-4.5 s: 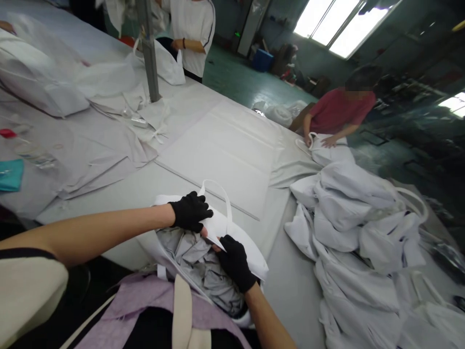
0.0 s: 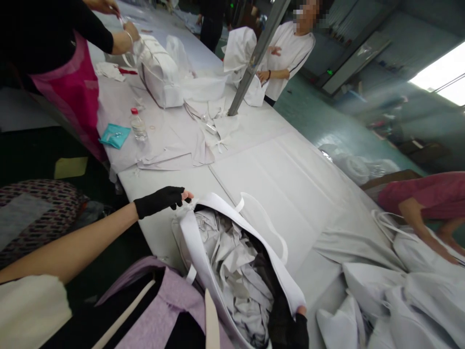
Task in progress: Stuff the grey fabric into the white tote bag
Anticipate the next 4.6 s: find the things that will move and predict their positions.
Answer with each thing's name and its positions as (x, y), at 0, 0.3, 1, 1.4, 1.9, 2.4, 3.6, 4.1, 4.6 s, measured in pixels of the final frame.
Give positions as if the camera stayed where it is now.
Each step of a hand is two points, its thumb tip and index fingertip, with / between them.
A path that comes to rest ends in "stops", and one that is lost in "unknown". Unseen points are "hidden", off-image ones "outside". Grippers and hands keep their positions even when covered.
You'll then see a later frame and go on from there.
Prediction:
white tote bag: (238, 276) (234, 273) (221, 262) (217, 246) (216, 236) (217, 245) (227, 245) (192, 186) (185, 221)
crumpled grey fabric: (234, 271) (229, 264) (230, 254) (226, 240) (225, 234) (226, 240) (218, 240) (182, 189) (186, 213)
left hand: (188, 197)/(192, 199) (189, 223)/(198, 219) (189, 224)/(185, 219) (190, 213)/(185, 212) (193, 207)/(188, 204) (196, 207)/(191, 207) (205, 274)/(220, 278) (209, 200)/(219, 199) (183, 241)/(204, 229)

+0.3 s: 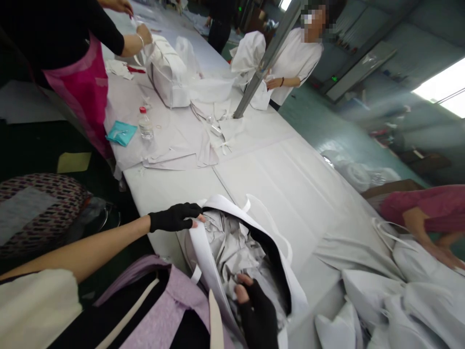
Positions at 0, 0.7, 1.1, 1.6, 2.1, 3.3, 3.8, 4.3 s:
white tote bag: (240, 276) (228, 265) (224, 249) (222, 239) (223, 248) (231, 248) (199, 188) (192, 222)
crumpled grey fabric: (234, 267) (237, 257) (232, 243) (232, 237) (232, 243) (222, 242) (189, 190) (193, 215)
left hand: (196, 224)/(204, 221) (195, 225)/(192, 220) (196, 214)/(192, 213) (200, 208)/(194, 205) (202, 208)/(197, 208) (209, 275)/(224, 280) (215, 202)/(224, 202) (189, 241)/(209, 230)
right hand: (243, 286)/(241, 277) (200, 241)/(215, 217) (186, 239)/(200, 209) (192, 225)/(201, 206) (206, 260)/(214, 247) unknown

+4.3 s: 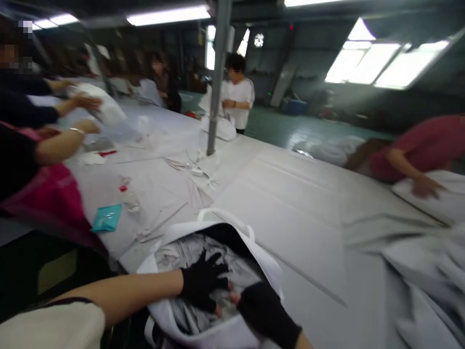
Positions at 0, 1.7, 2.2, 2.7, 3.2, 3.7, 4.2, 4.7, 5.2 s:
white tote bag: (209, 289) hidden (217, 274) (221, 300) (219, 295) (217, 284) (228, 297) (225, 305) (239, 300)
crumpled grey fabric: (207, 279) hidden (218, 294) (218, 294) (225, 287) (244, 321) stops

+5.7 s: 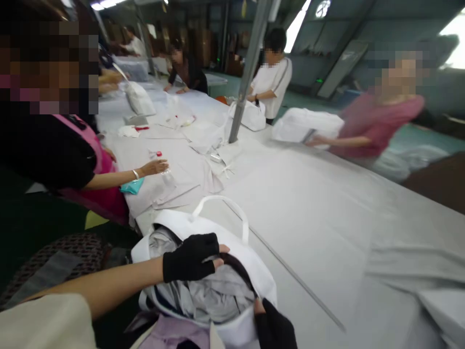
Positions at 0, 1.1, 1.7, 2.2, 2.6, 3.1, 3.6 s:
white tote bag: (205, 276) (206, 274) (213, 285) (213, 286) (214, 288) (204, 282) (198, 267)
crumpled grey fabric: (203, 289) (203, 289) (203, 289) (203, 289) (184, 250) (183, 252) hidden
left hand: (220, 259)/(226, 252) (270, 303)/(259, 290) (254, 300)/(237, 296) (210, 279)/(194, 281) (165, 272)/(169, 248) (174, 246)/(174, 242) (179, 236)/(178, 236)
right hand: (258, 299)/(255, 299) (275, 298)/(277, 299) (294, 321)/(289, 316) (288, 338)/(288, 344) (260, 246)/(255, 237) (194, 228)/(191, 227) (177, 252)/(189, 228)

